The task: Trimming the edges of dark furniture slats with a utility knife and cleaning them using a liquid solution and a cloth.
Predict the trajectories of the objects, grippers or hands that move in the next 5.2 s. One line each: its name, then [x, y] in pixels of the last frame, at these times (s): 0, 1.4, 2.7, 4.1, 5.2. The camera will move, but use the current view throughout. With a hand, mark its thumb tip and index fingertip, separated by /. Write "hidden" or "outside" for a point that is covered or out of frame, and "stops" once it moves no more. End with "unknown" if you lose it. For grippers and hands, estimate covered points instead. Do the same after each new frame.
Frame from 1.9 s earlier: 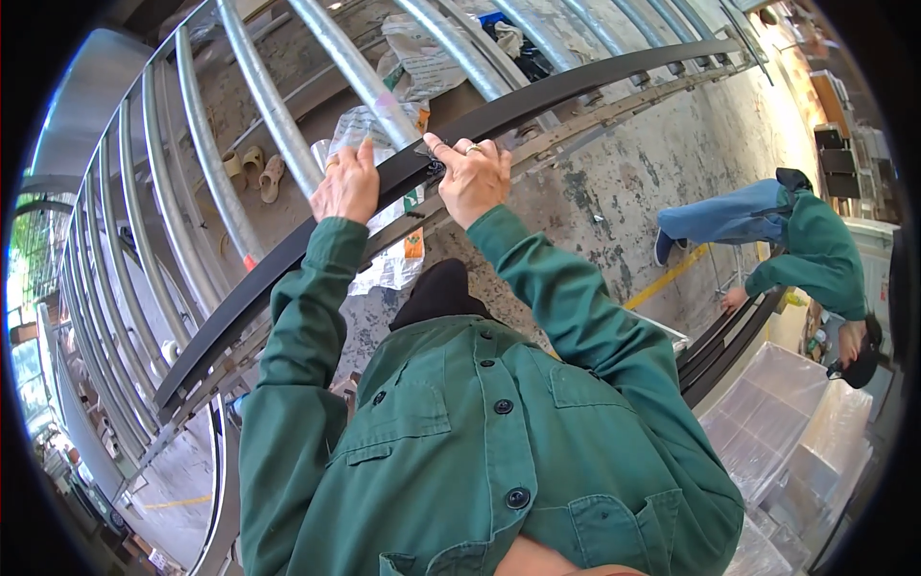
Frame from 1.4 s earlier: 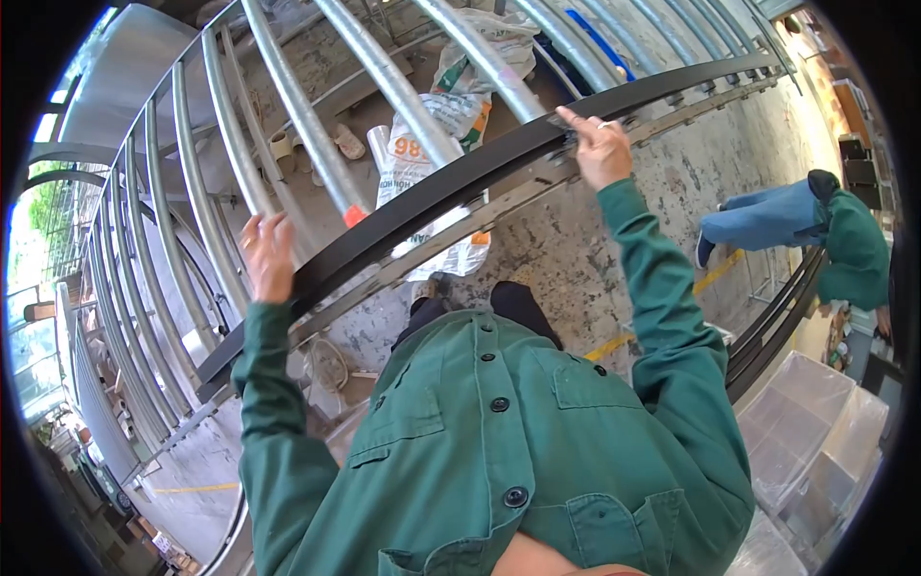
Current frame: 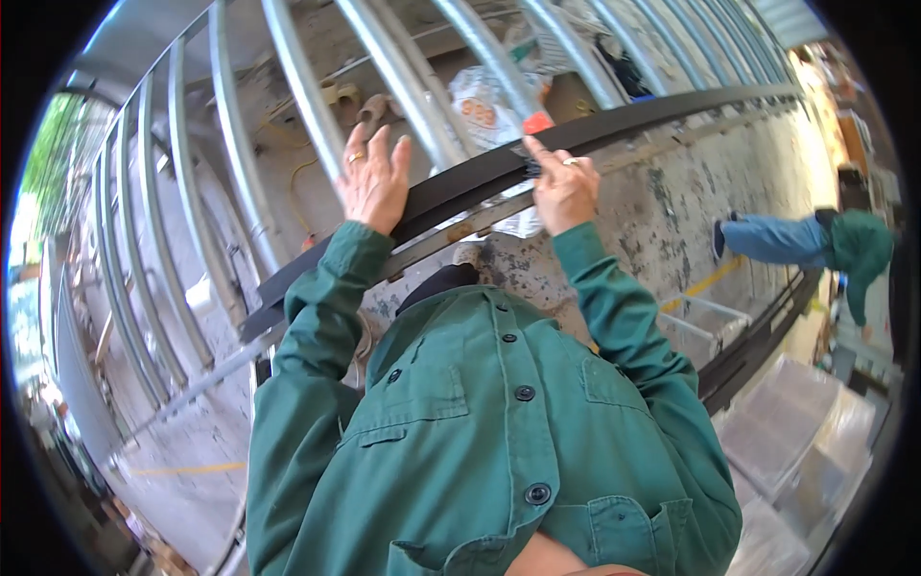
small metal knife blade: [524, 151] [444, 187] [292, 283] [547, 408] [474, 275]
long curved dark slat: [612, 122] [562, 139] [502, 168] stops
left hand: [405, 147]/[381, 131] [283, 263]/[283, 270] [286, 243]/[290, 240] [471, 328]/[470, 320] [278, 221]/[283, 217]
right hand: [551, 175]/[529, 139] [465, 211]/[448, 176] [315, 298]/[292, 272] [555, 423]/[553, 399] [473, 292]/[467, 277]

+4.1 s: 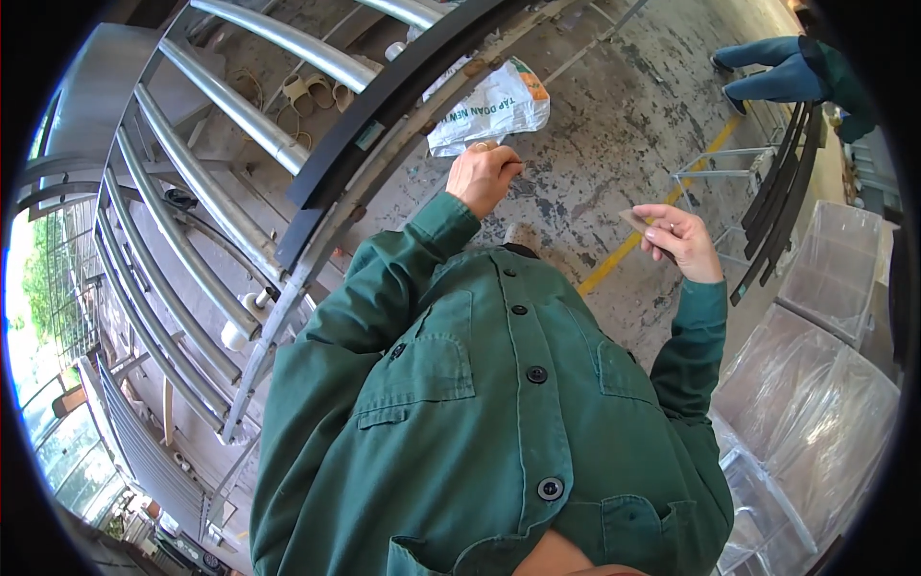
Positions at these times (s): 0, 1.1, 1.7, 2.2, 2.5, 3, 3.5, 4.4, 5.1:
small metal knife blade: [635, 220] [502, 85] [434, 59] [378, 105] hidden hidden hidden [537, 168] [465, 71]
long curved dark slat: [482, 14] [482, 14] outside [474, 32] [459, 48] [451, 56] [457, 53] [453, 12] [462, 3]
left hand: [521, 168]/[517, 162] [289, 102]/[293, 105] [460, 35]/[465, 18] [472, 53]/[485, 25] [472, 52]/[485, 23] [467, 51]/[478, 22] [475, 51]/[485, 22] [339, 203]/[353, 177] [344, 191]/[338, 170]
right hand: [650, 233]/[635, 209] [508, 98]/[495, 94] [440, 68]/[440, 54] [397, 114]/[381, 98] [345, 191]/[336, 186] [334, 209]/[327, 205] [328, 236]/[320, 235] [516, 174]/[512, 183] [431, 80]/[451, 88]

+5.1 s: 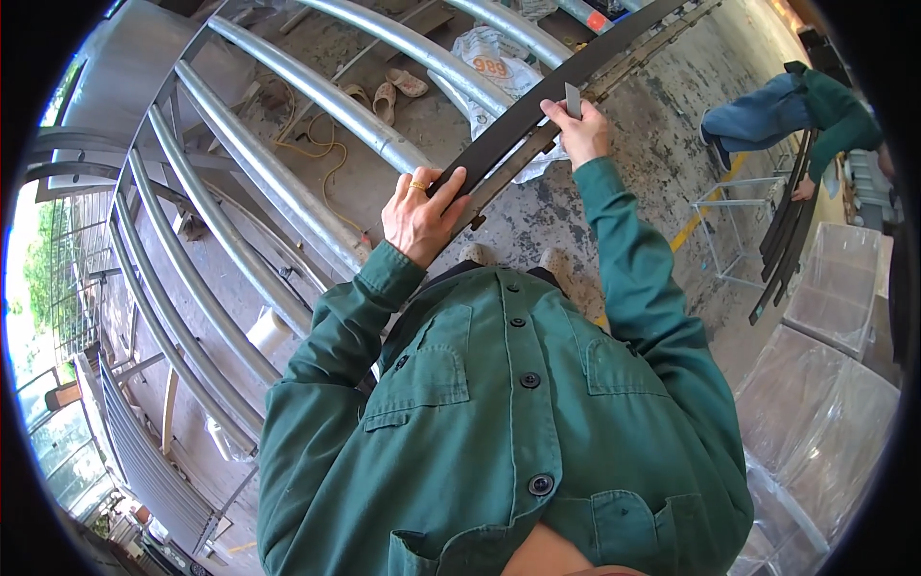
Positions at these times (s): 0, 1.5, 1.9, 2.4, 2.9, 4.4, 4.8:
small metal knife blade: [573, 99] [587, 70] [572, 68] [540, 95] [508, 126] [397, 285] [618, 191]
left hand: [462, 197]/[460, 173] [426, 201]/[426, 191] [427, 202]/[426, 193] [426, 202]/[424, 194] [428, 201]/[427, 193] [355, 178]/[379, 173] [464, 198]/[472, 174]
right hand: [543, 102]/[555, 112] [588, 79]/[582, 75] [576, 76]/[570, 62] [553, 102]/[544, 83] [525, 136]/[516, 118] [450, 274]/[413, 262] [621, 192]/[619, 196]

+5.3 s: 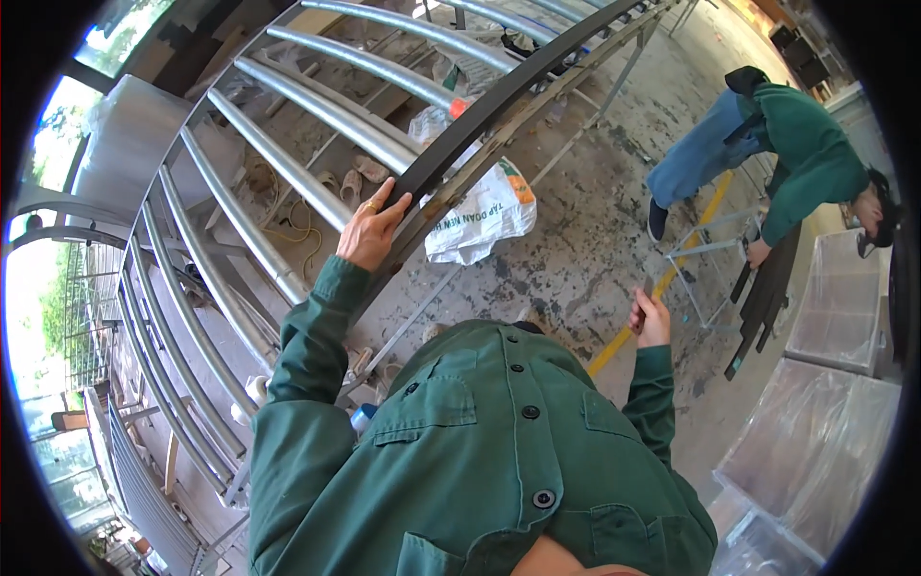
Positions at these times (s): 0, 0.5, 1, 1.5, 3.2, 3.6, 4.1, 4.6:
small metal knife blade: [648, 287] [553, 155] [508, 91] [478, 119] [445, 156] [481, 191] [613, 142] [609, 71]
long curved dark slat: [494, 101] [501, 93] [490, 94] [478, 91] [458, 97] [480, 109] [560, 51] [582, 35]
left hand: [395, 221]/[410, 198] [424, 190]/[429, 171] [360, 275]/[356, 253] [363, 275]/[358, 251] [355, 269]/[336, 237] [406, 229]/[406, 192] [482, 117]/[501, 94] [494, 101]/[502, 83]
right hand: [640, 288]/[633, 290] [558, 159]/[554, 167] [512, 94]/[511, 85] [487, 125]/[482, 113] [461, 161]/[450, 148] [480, 200]/[480, 201] [611, 147]/[609, 157] [610, 77]/[607, 82]

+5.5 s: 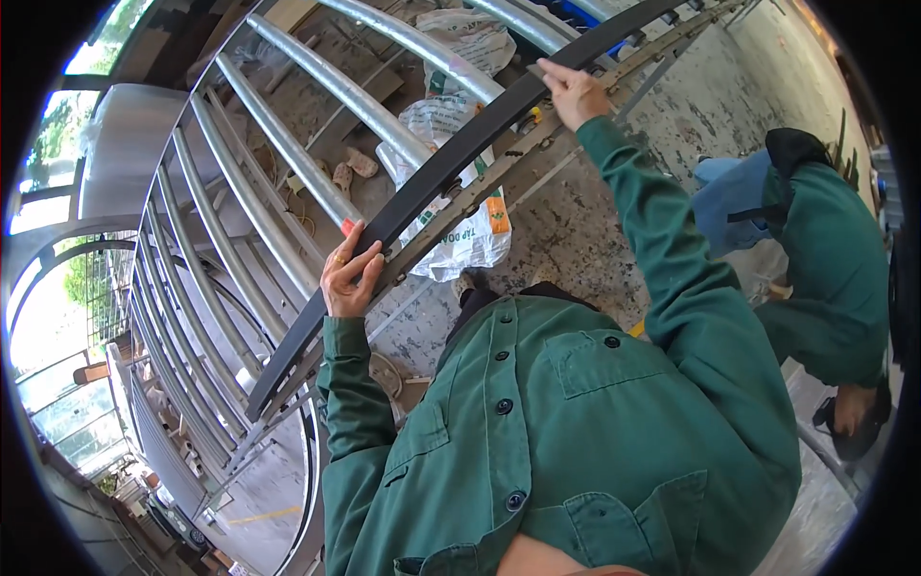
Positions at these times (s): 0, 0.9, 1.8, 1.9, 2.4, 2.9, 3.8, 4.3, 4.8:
small metal knife blade: [537, 72] [497, 105] [537, 193] [583, 196] [691, 248] [697, 239] [732, 134] [754, 98] [740, 29]
long curved dark slat: [439, 168] [427, 178] [469, 142] [482, 128] [548, 66] [604, 31] outside outside outside
left hand: [378, 262]/[378, 246] [374, 260]/[374, 239] [413, 213]/[420, 184] [426, 193]/[440, 168] [507, 104]/[526, 88] [605, 40]/[616, 30] [686, 4]/outside [683, 1]/outside [671, 2]/outside
right hand: [545, 76]/[541, 61] [509, 111]/[503, 100] [547, 205]/[537, 189] [594, 208]/[586, 194] [696, 257]/[690, 248] [708, 232]/[703, 227] [735, 134]/[733, 140] [746, 96]/[749, 104] [755, 30]/[753, 35]

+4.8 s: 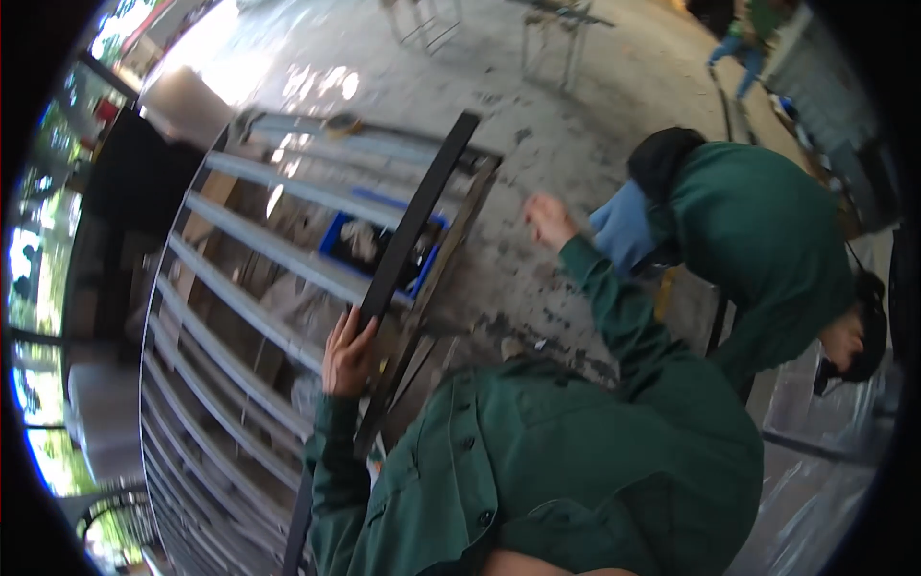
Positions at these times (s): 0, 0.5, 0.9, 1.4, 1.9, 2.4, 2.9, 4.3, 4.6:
small metal knife blade: [507, 214] [454, 120] [451, 142] [432, 183] [440, 166] [428, 197] [382, 287] [387, 293] [364, 353]
long curved dark slat: [367, 320] [354, 356] [353, 361] [352, 365] [351, 364] [344, 372] stops
left hand: [367, 342]/[374, 321] [375, 358]/[372, 343] [375, 353]/[367, 334] [375, 354]/[367, 334] [374, 352]/[364, 332] [330, 353]/[326, 323] [318, 356]/[315, 323] [314, 451]/[293, 432] [315, 449]/[294, 431]
right hand: [524, 203]/[526, 214] [468, 130]/[461, 121] [458, 146]/[452, 139] [441, 185]/[434, 173] [447, 170]/[442, 161] [436, 202]/[431, 192] [396, 287]/[382, 279] [399, 302]/[393, 291] [376, 353]/[364, 342]

